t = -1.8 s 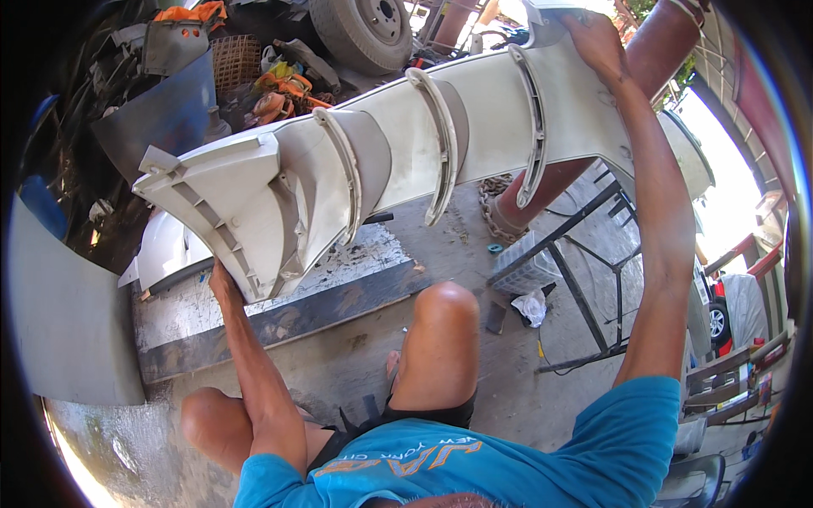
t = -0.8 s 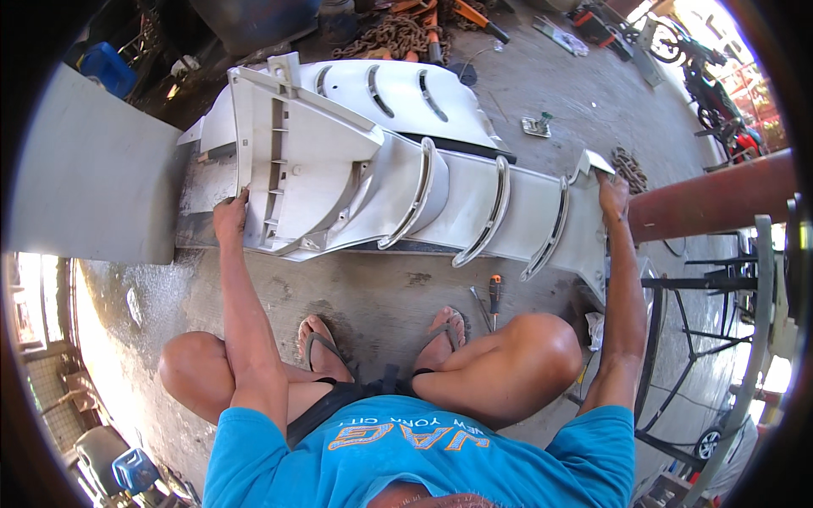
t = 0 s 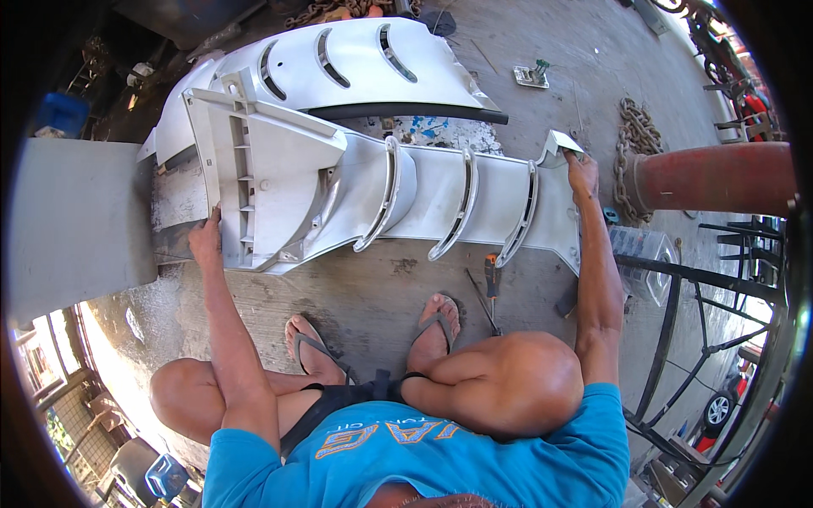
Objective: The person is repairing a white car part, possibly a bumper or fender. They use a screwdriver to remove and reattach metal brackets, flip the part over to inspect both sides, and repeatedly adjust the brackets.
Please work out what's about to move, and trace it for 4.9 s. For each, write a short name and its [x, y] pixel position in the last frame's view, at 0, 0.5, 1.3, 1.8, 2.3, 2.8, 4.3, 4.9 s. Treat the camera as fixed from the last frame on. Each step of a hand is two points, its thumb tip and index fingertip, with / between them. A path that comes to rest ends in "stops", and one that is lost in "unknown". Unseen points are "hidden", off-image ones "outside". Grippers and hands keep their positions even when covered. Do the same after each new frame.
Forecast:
white plastic bumper section with three curved fins: [379, 190] [378, 191] [376, 174] [378, 184] [378, 180] [375, 172] [410, 195] [377, 161]
left hand: [216, 205]/[212, 218] [224, 203]/[218, 215] [407, 200]/[386, 186] [408, 213]/[385, 203] [414, 211]/[388, 199] [416, 181]/[382, 178] [287, 182]/[298, 138] [233, 192]/[232, 122]
right hand: [565, 148]/[564, 149] [563, 151]/[568, 146] [455, 151]/[458, 126] [458, 155]/[456, 142] [457, 153]/[459, 139] [455, 142]/[467, 124] [561, 179]/[557, 186] [594, 191]/[597, 189]

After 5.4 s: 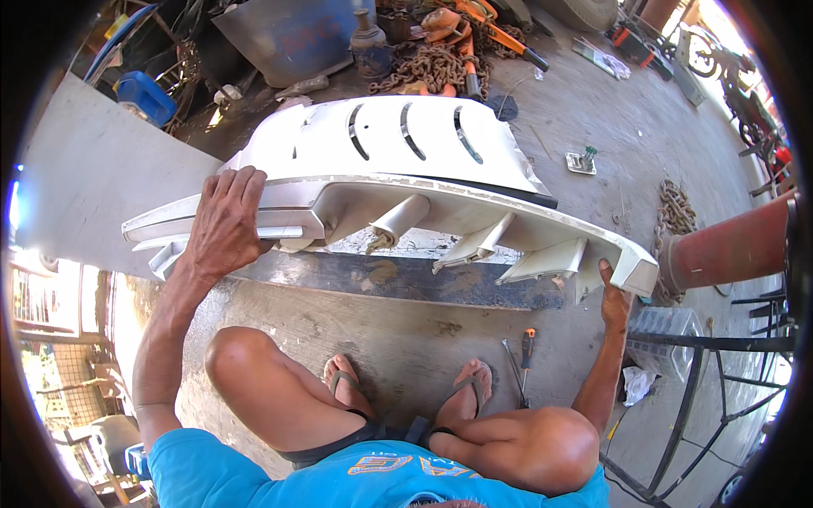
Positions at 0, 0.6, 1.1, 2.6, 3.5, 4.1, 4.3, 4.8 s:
white plastic bumper section with three curved fins: [387, 206] [369, 214] [339, 231] [306, 198] [333, 218] [250, 15] outside outside
left hand: [264, 239]/[260, 174] [264, 255]/[237, 230] [277, 276]/[258, 266] [276, 236]/[230, 203] [264, 267]/[253, 232] [216, 120]/[152, 95] [190, 50]/[153, 45] [114, 56]/[167, 16]
right hand: [562, 352]/[562, 333] [501, 454]/[479, 435] [468, 450]/[448, 429] [433, 459]/[408, 438] [456, 470]/[430, 454] unknown

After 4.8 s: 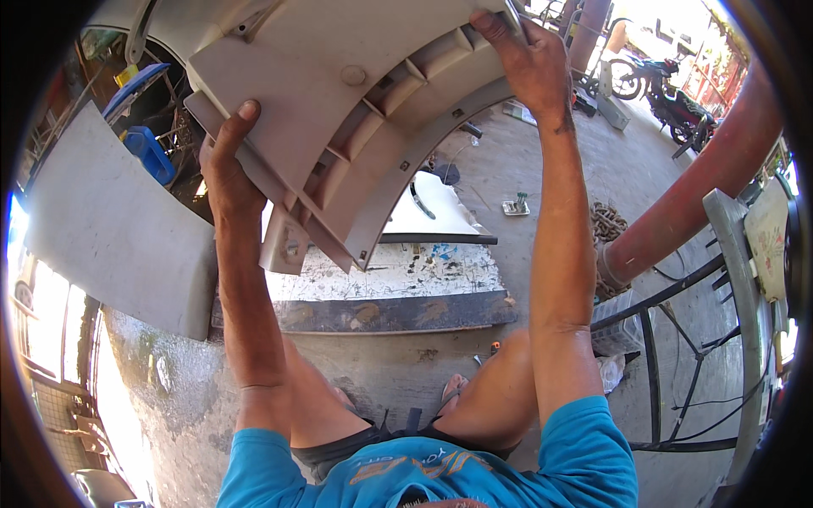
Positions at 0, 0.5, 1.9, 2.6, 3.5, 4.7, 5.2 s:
white plastic bumper section with three curved fins: [318, 51] [340, 55] [312, 78] [315, 54] [308, 45] [320, 44] [364, 42]
left hand: [248, 104]/[254, 90] [279, 117]/[294, 105] [288, 127]/[299, 123] [301, 136]/[291, 123] [294, 134]/[281, 119] [315, 136]/[281, 118] [357, 147]/[303, 109]
right hand: [472, 21]/[489, 35] [471, 20]/[510, 28] [443, 44]/[483, 54] [472, 73]/[504, 102] [466, 71]/[497, 100] [473, 82]/[473, 80] [510, 81]/[508, 97]

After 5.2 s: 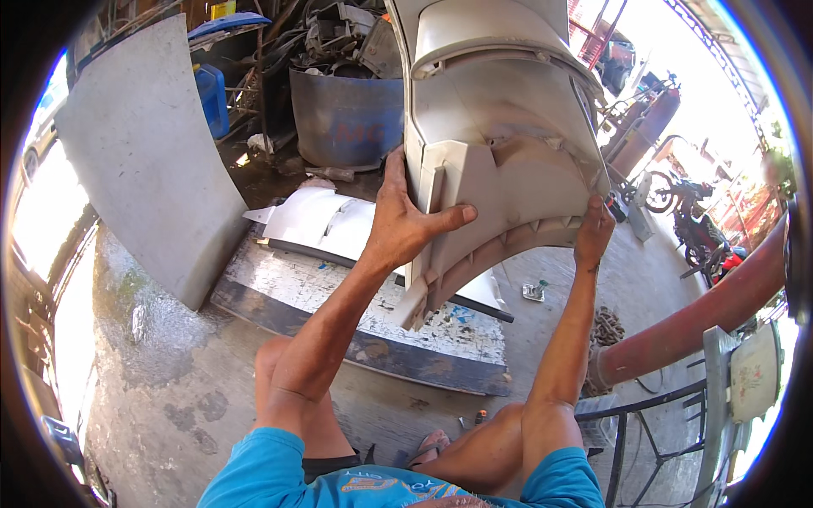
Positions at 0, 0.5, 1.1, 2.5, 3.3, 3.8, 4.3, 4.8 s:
white plastic bumper section with three curved fins: [495, 108] [506, 104] [508, 94] [483, 79] [483, 83] [481, 85] [477, 86] [474, 91]
left hand: [473, 213]/[421, 146] [489, 228]/[428, 146] [489, 230]/[427, 144] [478, 226]/[421, 149] [472, 225]/[419, 150] stops
right hand: [592, 193]/[581, 203] [596, 200]/[578, 208] [585, 199]/[572, 218] [561, 201]/[550, 218] stops

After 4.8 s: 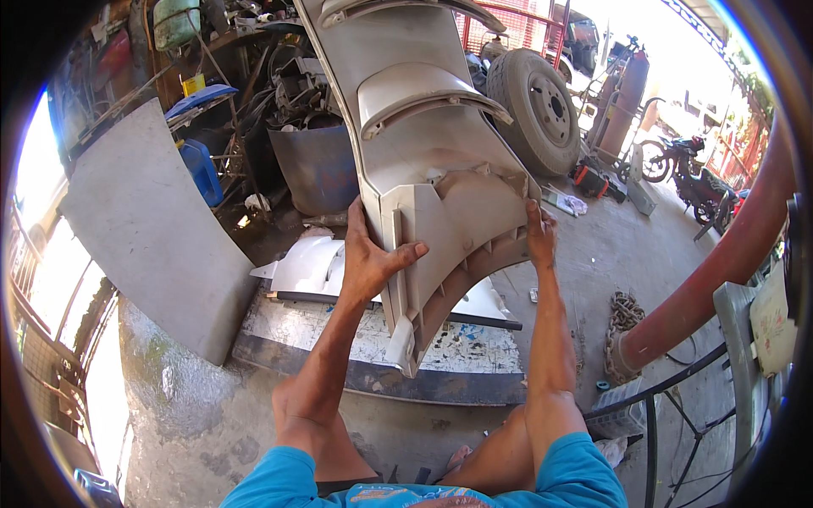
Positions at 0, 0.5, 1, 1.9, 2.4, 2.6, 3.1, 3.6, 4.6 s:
white plastic bumper section with three curved fins: [417, 121] [425, 126] [430, 134] [455, 250] [446, 254] [428, 235] [404, 219] [414, 216] [409, 225]
left hand: [426, 249]/[376, 194] [429, 249]/[375, 193] [421, 239]/[375, 192] [411, 219]/[395, 166] [385, 206]/[384, 176] [371, 210]/[370, 182] [351, 208]/[360, 191] [342, 207]/[352, 194] [354, 236]/[367, 235]
right hand: [526, 203]/[524, 219] [529, 203]/[518, 213] [532, 202]/[522, 218] [514, 211]/[496, 219] [507, 219]/[502, 231] [496, 219]/[498, 227] [482, 221]/[488, 236] [480, 222]/[482, 232] [489, 231]/[499, 243]

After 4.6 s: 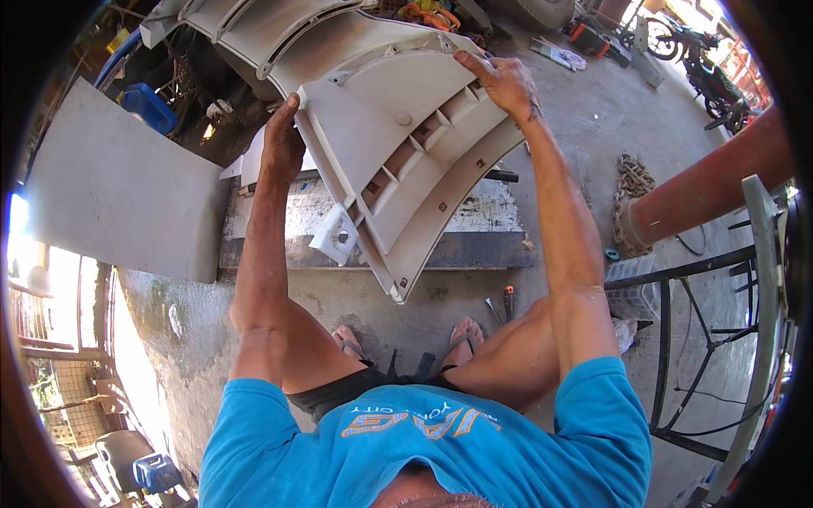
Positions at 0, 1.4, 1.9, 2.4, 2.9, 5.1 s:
white plastic bumper section with three curved fins: [356, 70] [356, 196] [361, 211] [365, 212] [366, 216] [352, 200]
left hand: [291, 97]/[312, 94] [359, 226]/[361, 234] [379, 236]/[379, 246] [386, 237]/[385, 250] [387, 238]/[383, 255] [416, 338]/[413, 323]
right hand: [454, 61]/[474, 79] [416, 155]/[446, 159] [426, 166]/[452, 170] [430, 169]/[455, 171] [428, 169]/[451, 166] unknown

